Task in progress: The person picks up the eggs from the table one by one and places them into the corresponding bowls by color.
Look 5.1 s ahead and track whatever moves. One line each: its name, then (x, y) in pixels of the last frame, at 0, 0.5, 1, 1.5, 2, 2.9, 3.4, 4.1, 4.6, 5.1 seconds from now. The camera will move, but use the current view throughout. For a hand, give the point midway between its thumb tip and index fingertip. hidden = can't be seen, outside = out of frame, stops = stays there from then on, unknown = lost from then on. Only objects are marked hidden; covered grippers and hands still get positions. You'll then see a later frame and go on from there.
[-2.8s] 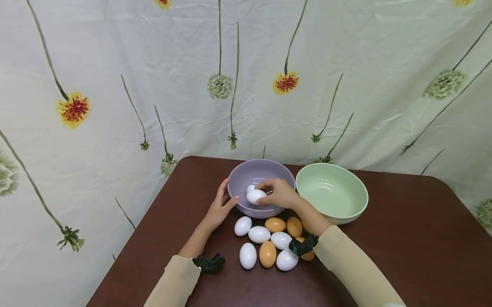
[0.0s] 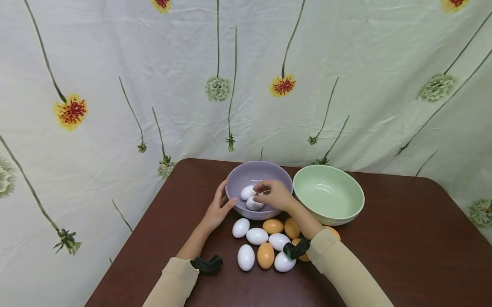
white egg: (284, 262) (284, 262) (284, 262) (284, 262) (284, 262) (284, 262) (284, 262) (287, 261) (287, 261) (286, 246)
right hand: (244, 194) (247, 187) (248, 190) (255, 203) (259, 219) (271, 244) (270, 252) (273, 261) (273, 262) (272, 245)

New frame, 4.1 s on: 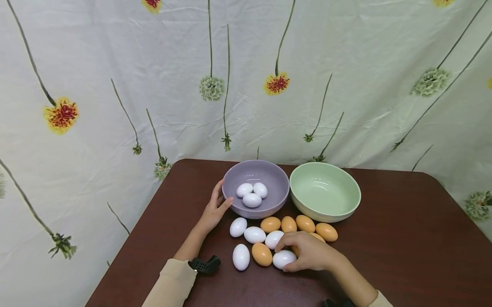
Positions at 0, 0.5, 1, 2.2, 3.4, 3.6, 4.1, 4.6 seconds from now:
white egg: (284, 259) (284, 260) (282, 245) (270, 214) (262, 198) stops
right hand: (271, 260) (271, 261) (269, 244) (258, 213) (249, 198) stops

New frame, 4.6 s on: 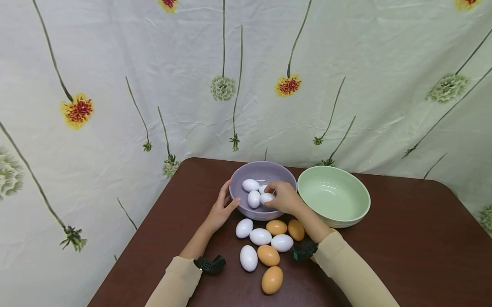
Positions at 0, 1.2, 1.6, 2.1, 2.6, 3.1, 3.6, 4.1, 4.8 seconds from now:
right hand: (254, 199) (256, 205) (255, 202) (255, 191) (261, 184) (266, 184) (271, 195) (272, 210) (271, 230)

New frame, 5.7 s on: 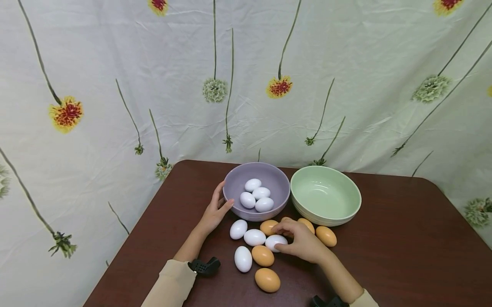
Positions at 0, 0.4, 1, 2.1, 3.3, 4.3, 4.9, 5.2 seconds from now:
white egg: (276, 243) (277, 244) (277, 243) (272, 226) (263, 206) (254, 201) (249, 200) (248, 202)
right hand: (263, 239) (263, 242) (265, 243) (259, 226) (251, 204) (241, 200) (236, 200) (235, 202)

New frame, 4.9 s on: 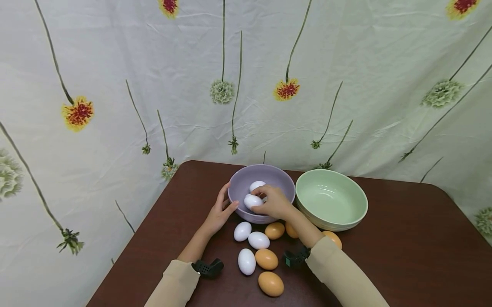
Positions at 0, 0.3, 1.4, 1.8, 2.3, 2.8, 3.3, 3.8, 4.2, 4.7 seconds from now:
right hand: (241, 201) (240, 203) (242, 208) (243, 210) (243, 208) (243, 203) (244, 197) (251, 189) (250, 192) (245, 205)

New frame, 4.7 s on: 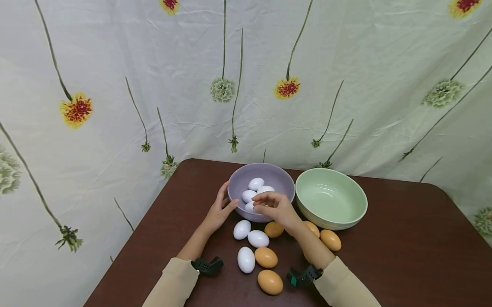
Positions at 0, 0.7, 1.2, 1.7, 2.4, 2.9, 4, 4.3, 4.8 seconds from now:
white egg: (246, 260) (246, 260) (246, 260) (246, 260) (246, 260) (245, 257) (254, 226) (257, 217) (259, 206)
right hand: (245, 204) (235, 233) (232, 250) (232, 260) (233, 262) (231, 258) (242, 226) (245, 217) (247, 204)

